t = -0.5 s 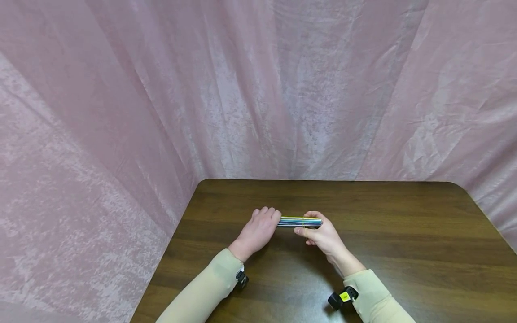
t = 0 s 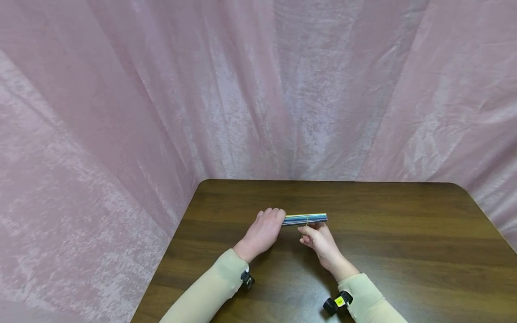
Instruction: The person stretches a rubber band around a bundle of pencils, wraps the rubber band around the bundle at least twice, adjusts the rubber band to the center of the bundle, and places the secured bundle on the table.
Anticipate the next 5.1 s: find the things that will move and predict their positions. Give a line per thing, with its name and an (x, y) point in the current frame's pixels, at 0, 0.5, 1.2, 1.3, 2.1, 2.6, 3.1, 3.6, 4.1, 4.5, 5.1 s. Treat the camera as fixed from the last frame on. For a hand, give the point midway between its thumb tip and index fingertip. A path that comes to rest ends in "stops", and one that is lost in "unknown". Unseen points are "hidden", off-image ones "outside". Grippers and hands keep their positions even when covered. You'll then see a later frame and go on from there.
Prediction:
bundle of colored pencils: (297, 220) (285, 214) (282, 210) (283, 209) (286, 216) (282, 223) (284, 224) (289, 224) (295, 224) (298, 225) (301, 228)
yellow rubber band: (307, 222) (300, 218) (297, 221) (296, 219) (302, 221) (300, 226) (299, 226) (303, 225) (309, 226) hidden hidden
right hand: (299, 225) (295, 233) (296, 220) (302, 214) (311, 209) (298, 218) (300, 222) (302, 227) (304, 227) (302, 224) (305, 229)

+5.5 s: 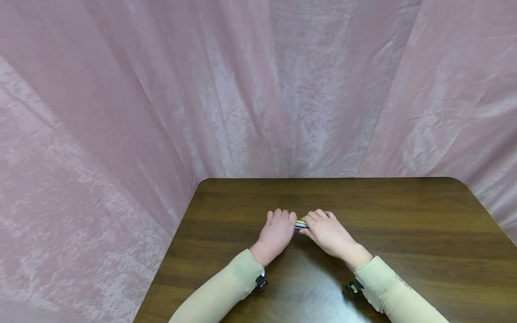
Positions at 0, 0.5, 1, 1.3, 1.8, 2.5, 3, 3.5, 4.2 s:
right hand: (299, 227) (305, 228) (299, 227) (304, 228) (303, 231) (300, 229) (313, 228) (319, 231) (318, 231)

